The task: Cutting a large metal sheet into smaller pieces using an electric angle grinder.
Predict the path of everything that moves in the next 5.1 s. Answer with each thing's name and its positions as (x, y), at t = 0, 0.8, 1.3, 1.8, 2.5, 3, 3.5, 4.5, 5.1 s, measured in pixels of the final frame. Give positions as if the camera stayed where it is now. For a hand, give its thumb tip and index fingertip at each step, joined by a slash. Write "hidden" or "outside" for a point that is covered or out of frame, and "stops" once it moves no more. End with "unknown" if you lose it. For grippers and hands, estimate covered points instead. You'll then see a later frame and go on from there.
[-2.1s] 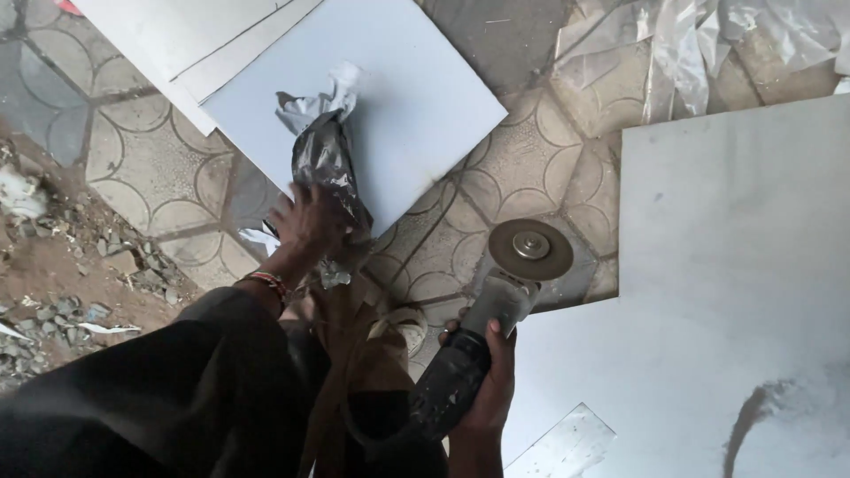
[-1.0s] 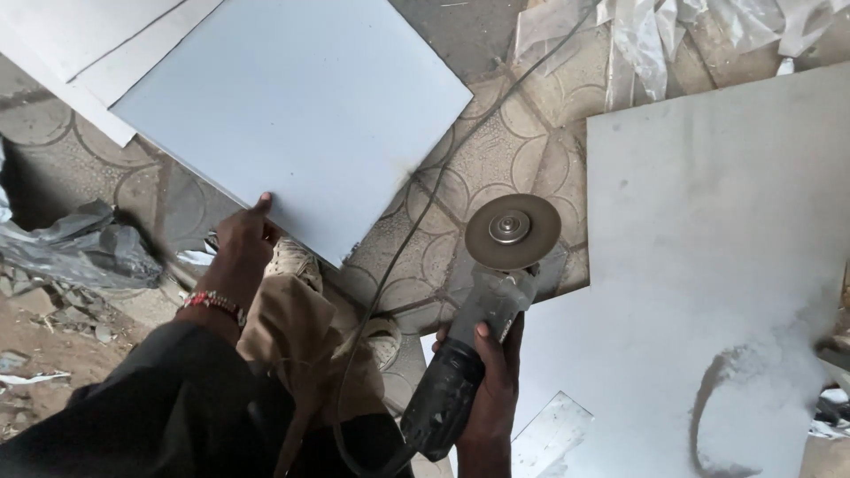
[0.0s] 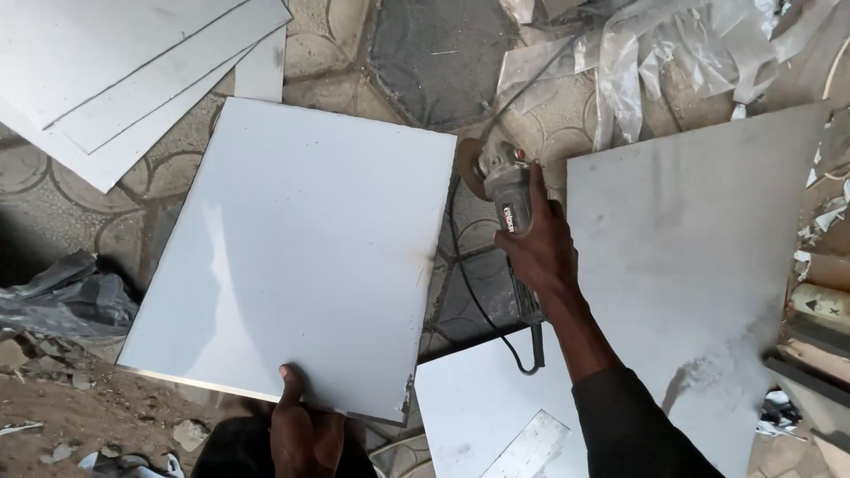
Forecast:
angle grinder: (514, 219) (490, 220) (486, 250) (490, 278) (509, 332) (524, 376) (537, 440) (532, 450) (510, 365)
square metal sheet with scorched edge: (299, 255) (308, 241) (316, 246) (333, 253) (345, 252) (362, 256) (378, 257) (351, 249) (328, 236)
left hand: (318, 375)/(295, 362) (325, 340)/(318, 337) (321, 338)/(324, 333) (323, 336)/(331, 327) (328, 325)/(343, 321) (338, 318)/(344, 310) (345, 312)/(354, 308) (340, 319)/(344, 307) (314, 332)/(318, 324)
right hand: (496, 234)/(538, 160) (481, 243)/(507, 174) (481, 275)/(502, 206) (492, 311)/(509, 236) (511, 366)/(520, 284) (528, 423)/(540, 332) outside/(548, 401) outside/(545, 427) (527, 414)/(532, 342)

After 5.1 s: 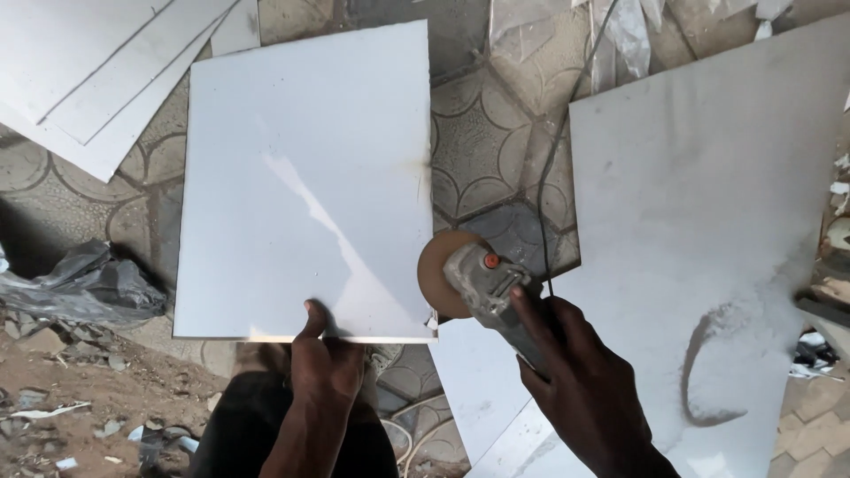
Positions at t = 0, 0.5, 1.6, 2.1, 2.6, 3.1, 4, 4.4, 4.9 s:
angle grinder: (511, 312) (490, 173) (519, 268) (525, 387) (570, 430) (545, 352) (502, 111) (531, 39) (483, 203)
square metal sheet with scorched edge: (308, 190) (297, 190) (318, 177) (320, 172) (317, 172) (315, 166) (295, 170) (197, 238) (203, 171)
left hand: (317, 295)/(321, 288) (304, 289)/(309, 282) (332, 284)/(334, 280) (333, 283)/(338, 277) (325, 284)/(332, 277) (323, 285)/(329, 280) (300, 271)/(298, 254) (170, 339)/(173, 311) (86, 249)/(88, 240)
right hand: (532, 359)/(531, 287) (501, 224)/(505, 137) (508, 302)/(543, 206) (519, 440)/(556, 343) (576, 472)/(581, 365) (539, 373)/(536, 290) (498, 93)/(496, 44) (519, 27)/outside (479, 209)/(473, 169)

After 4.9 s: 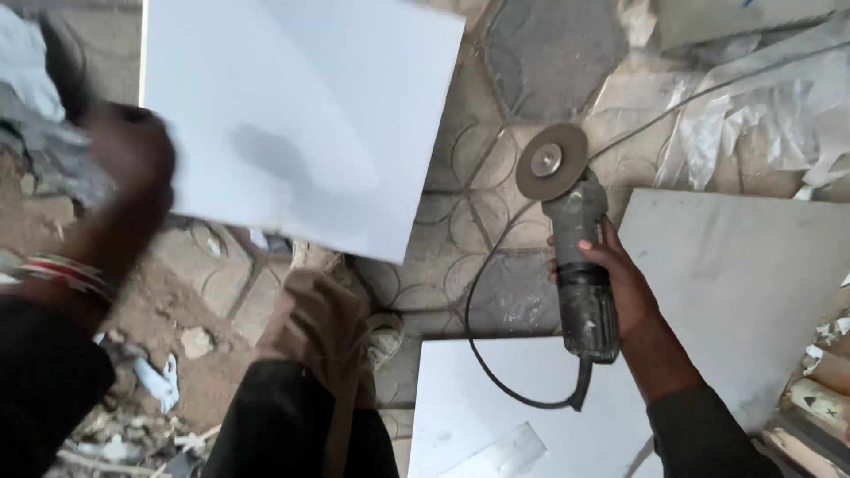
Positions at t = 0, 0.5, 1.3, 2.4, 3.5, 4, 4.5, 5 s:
angle grinder: (578, 246) (552, 259) (545, 113) (522, 140) (527, 223) (528, 276) (524, 331) (564, 328)
square metal sheet with scorched edge: (292, 113) (259, 105) (302, 117) (300, 108) (302, 99) (303, 94) (307, 98) (313, 88)
left hand: (154, 138)/(159, 130) (345, 195)/(344, 210) (364, 223)/(354, 224) (369, 221)/(369, 222) (377, 200)/(377, 205) (376, 199)/(367, 191) (379, 199)/(369, 186) (374, 195)/(368, 186)
right hand: (577, 249)/(575, 213) (545, 264)/(564, 212) (505, 147)/(556, 80) (512, 168)/(544, 81) (521, 263)/(545, 167) (524, 318)/(546, 219) (519, 384)/(540, 290) (554, 383)/(590, 289)

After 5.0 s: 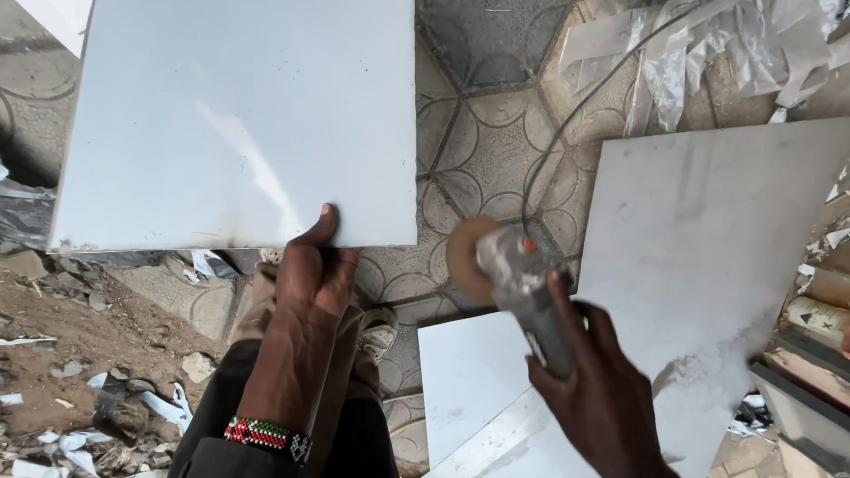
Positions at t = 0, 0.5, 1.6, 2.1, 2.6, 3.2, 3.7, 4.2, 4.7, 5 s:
angle grinder: (534, 312) (490, 262) (603, 319) (554, 284) (549, 197) (480, 78) (473, 69) (467, 85) (469, 105) (476, 128)
square metal sheet with scorched edge: (246, 113) (238, 114) (183, 64) (219, 50) (228, 120) (258, 163) (265, 147) stops
left hand: (330, 210)/(325, 200) (329, 209)/(320, 196) outside/(22, 186) (221, 212)/(227, 182) (255, 236)/(246, 220) (318, 253)/(311, 241) (312, 231)/(305, 219) stops
right hand: (532, 365)/(553, 271) (500, 315)/(499, 213) (584, 373)/(605, 271) (534, 327)/(578, 232) (520, 246)/(597, 137) (475, 116)/(519, 32) (468, 108)/(502, 23) (464, 118)/(492, 34) (470, 139)/(492, 54) (477, 159)/(494, 69)

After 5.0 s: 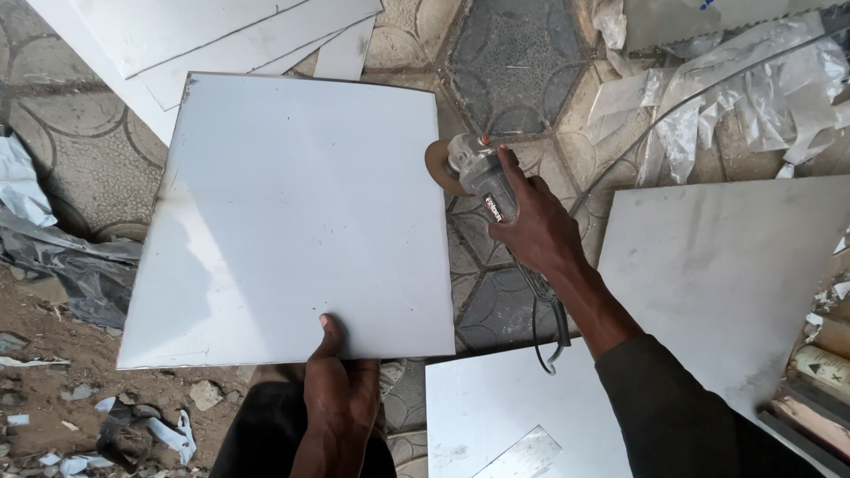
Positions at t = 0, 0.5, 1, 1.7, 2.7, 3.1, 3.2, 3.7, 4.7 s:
angle grinder: (495, 202) (506, 238) (524, 296) (547, 401) (542, 395) (586, 419) (589, 388) (515, 187) (495, 119)
square metal sheet with scorched edge: (299, 219) (299, 219) (297, 212) (301, 204) (300, 192) (312, 181) (308, 187) (306, 188) (298, 189)
left hand: (333, 302)/(329, 288) (336, 304)/(333, 293) (335, 304)/(335, 292) (329, 297)/(329, 288) (322, 297)/(330, 287) (322, 294)/(330, 281) (320, 295)/(330, 282) (308, 282)/(318, 266) (311, 278)/(321, 270)
right hand: (496, 231)/(515, 149) (510, 274)/(524, 189) (523, 336)/(532, 241) (548, 451)/(552, 361) (555, 446)/(547, 365) (584, 470)/(600, 389) (579, 434)/(606, 355) (525, 223)/(543, 130) (480, 134)/(505, 28)

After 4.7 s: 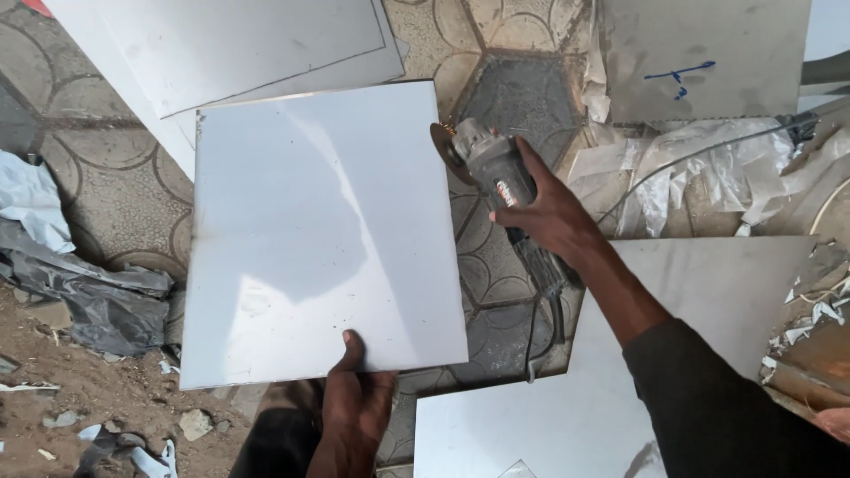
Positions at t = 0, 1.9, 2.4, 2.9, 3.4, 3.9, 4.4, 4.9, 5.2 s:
angle grinder: (511, 197) hidden hidden (527, 253) (649, 258) (561, 299) (535, 259) (534, 205) (565, 202)
square metal sheet with scorched edge: (321, 232) (43, 280) (67, 257) stops
square metal sheet with marker lines: (246, 42) (246, 42) (246, 42) outside (217, 66) (315, 251) (317, 262) (268, 272) (275, 209)
left hand: (342, 323)/(347, 313) (89, 392)/(81, 380) (181, 109)/(138, 87) (175, 32)/(170, 25) (241, 265)/(269, 260) (309, 377)/(295, 344) (368, 337)/(365, 327) (339, 364)/(333, 357) (147, 307)/(135, 294)

